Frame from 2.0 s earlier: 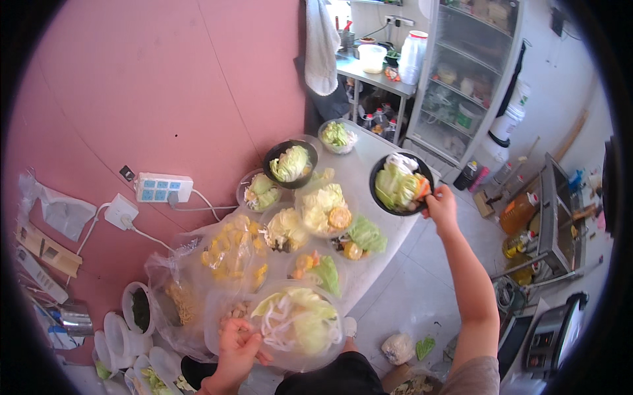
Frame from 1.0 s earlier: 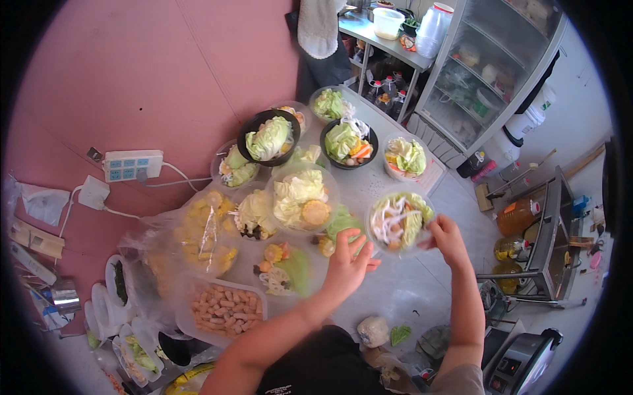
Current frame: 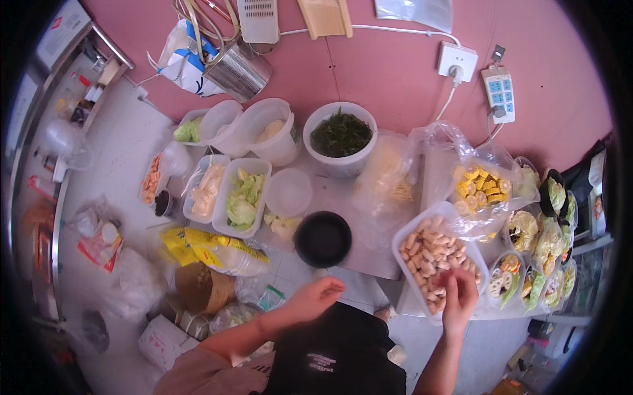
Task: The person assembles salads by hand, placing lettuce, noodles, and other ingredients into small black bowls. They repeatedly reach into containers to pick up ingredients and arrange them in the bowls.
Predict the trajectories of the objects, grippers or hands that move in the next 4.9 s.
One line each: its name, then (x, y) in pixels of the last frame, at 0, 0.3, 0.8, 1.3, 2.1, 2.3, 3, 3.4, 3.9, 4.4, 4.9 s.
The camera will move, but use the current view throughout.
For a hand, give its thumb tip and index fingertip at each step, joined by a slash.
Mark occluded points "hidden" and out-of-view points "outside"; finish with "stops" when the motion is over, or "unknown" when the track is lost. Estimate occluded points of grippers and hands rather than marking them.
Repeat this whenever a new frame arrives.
handful of yellow noodle strips: hidden hidden hidden hidden (438, 151) (410, 133) (287, 173) (316, 217) (320, 233) stops
left hand: (338, 296)/(342, 289) (261, 272)/(264, 266) (259, 271)/(261, 265) (254, 259)/(257, 254) (256, 237)/(261, 234) (253, 235)/(259, 232) (241, 234)/(246, 230) (284, 208)/(291, 194) (302, 193)/(309, 190) (286, 183)/(294, 180) (283, 175)/(287, 176)
right hand: (455, 275)/(454, 269) (418, 184)/(420, 174) (401, 191)/(404, 179) (391, 178)/(391, 168) (447, 150)/(452, 134) (435, 121)/(438, 102) (296, 179)/(290, 162) (322, 222)/(322, 202) (343, 255)/(351, 240) (330, 246)/(327, 239) (461, 209)/(462, 200)

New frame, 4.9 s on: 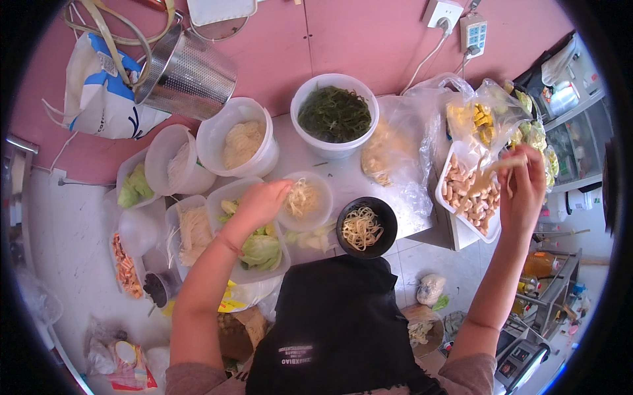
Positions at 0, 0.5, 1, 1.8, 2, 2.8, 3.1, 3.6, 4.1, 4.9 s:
left hand: (288, 189)/(290, 188) (299, 198)/(299, 193) (301, 195)/(299, 190) (324, 214)/(326, 202) (352, 229)/(359, 204) (244, 238)/(237, 213) (299, 221)/(299, 201) (313, 203)/(316, 199) (293, 223)/(292, 214) (277, 244)/(280, 244)
right hand: (516, 156)/(513, 148) (441, 157)/(442, 142) (362, 239)/(358, 223) (397, 214)/(396, 204) (396, 215)/(395, 206) (373, 225)/(371, 217) (373, 240)/(373, 217) (368, 224)/(364, 217) (356, 152)/(345, 124) outside

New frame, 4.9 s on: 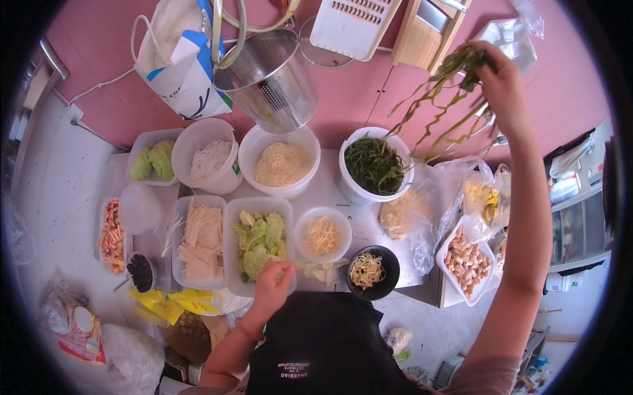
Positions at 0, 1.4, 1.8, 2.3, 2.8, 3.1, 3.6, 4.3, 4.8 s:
handful of green seaweed strips: (457, 74) (324, 234) stops
handful of green seaweed strips: hidden hidden (377, 167) (422, 114) (510, 69) (513, 200) (367, 268) (367, 267) (365, 272)
left hand: (290, 268)/(291, 268) (291, 284)/(291, 282) (304, 281)/(302, 278) (295, 282)/(295, 278) (296, 280)/(296, 277) (288, 263)/(287, 257) (313, 209)/(319, 201) (290, 250)/(290, 243) (281, 305)/(277, 297)
right hand: (478, 64)/(467, 45) (362, 213)/(355, 205) (371, 187)/(371, 153) (424, 92)/(422, 85) (529, 24)/(516, 20) (527, 163)/(516, 152) (378, 264)/(380, 260) (380, 283)/(384, 276) (324, 266)/(312, 245)

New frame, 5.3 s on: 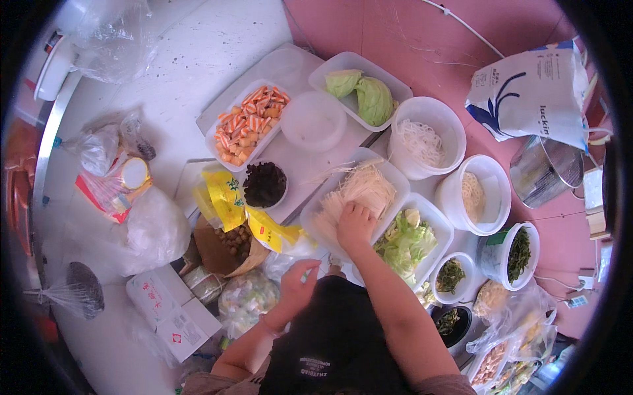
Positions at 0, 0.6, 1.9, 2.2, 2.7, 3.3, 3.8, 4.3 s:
bunch of enoki mushrooms: (362, 197) (379, 207) (442, 273) (453, 281) (455, 279) stops
bunch of enoki mushrooms: hidden hidden hidden (413, 256) (386, 228) (344, 169) (330, 182) (312, 214)
left hand: (316, 270)/(318, 263) (320, 179)/(321, 174) (432, 269)/(432, 268) (430, 269)/(432, 269) (400, 233)/(404, 232) (340, 182)/(339, 170) (341, 189)/(341, 192) (321, 219)/(325, 222)
right hand: (342, 222)/(353, 205) (371, 233)/(376, 223) (422, 284)/(430, 268) (429, 285)/(437, 269) (438, 278)/(444, 272) (453, 288)/(465, 280) (438, 284)/(441, 278) (367, 208)/(369, 202)

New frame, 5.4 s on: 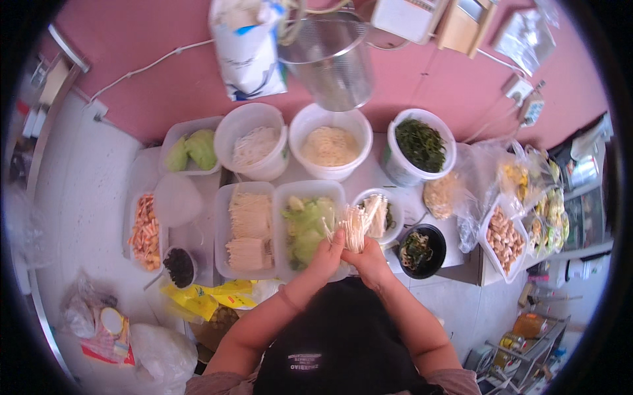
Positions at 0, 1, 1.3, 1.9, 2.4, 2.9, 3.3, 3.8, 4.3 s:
bunch of enoki mushrooms: (353, 226) (414, 252) stops
large pale lettuce leaf: hidden (314, 251) (314, 251) (314, 251) (314, 251) (320, 252) (307, 248) (322, 268) (358, 218)
left hand: (337, 230)/(349, 228) (292, 248)/(278, 228) (303, 224)/(297, 218) (271, 215)/(274, 212) (264, 243)/(259, 237) (318, 264)/(309, 245) (303, 252)/(290, 239) (320, 262)/(319, 250) (354, 209)/(347, 200)
right hand: (339, 252)/(339, 237) (339, 256)/(338, 238) (321, 257)/(320, 237) (377, 214)/(375, 209) (351, 216)/(349, 209) (336, 260)/(331, 232) (324, 261)/(327, 237) (331, 250)/(327, 253) (436, 237)/(427, 238)

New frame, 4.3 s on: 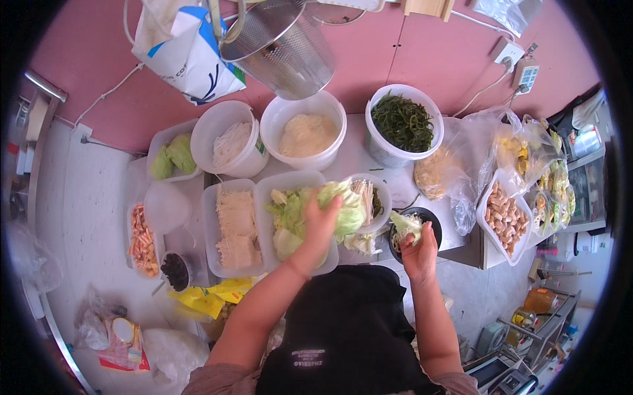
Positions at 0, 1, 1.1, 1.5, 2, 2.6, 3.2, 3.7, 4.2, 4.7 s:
large pale lettuce leaf: (341, 207) (358, 202) stops
small lettuce scrap: (407, 227) (399, 184) stops
green lettuce leaf: hidden (315, 233) (316, 232) (320, 242) (379, 255) (412, 234) stops
pale lettuce chunk with stem: (288, 243) (292, 253) (290, 252) (246, 235) (278, 231) (308, 237) (342, 248) (415, 216) (431, 219) (393, 223)
left hand: (337, 198)/(330, 189) (283, 251)/(286, 239) (280, 259)/(279, 247) (253, 253)/(241, 242) (273, 247)/(260, 234) (295, 248)/(287, 232) (327, 261)/(316, 251) (393, 261)/(389, 255) (415, 230)/(416, 207) (353, 229)/(354, 218)
right hand: (429, 222)/(420, 223) (316, 251)/(315, 234) (315, 249)/(315, 233) (328, 235)/(326, 226) (367, 230)/(356, 230) (421, 228)/(431, 211) (335, 261)/(359, 231) (425, 205)/(436, 206) (418, 234)/(447, 211) (416, 229)/(405, 216)

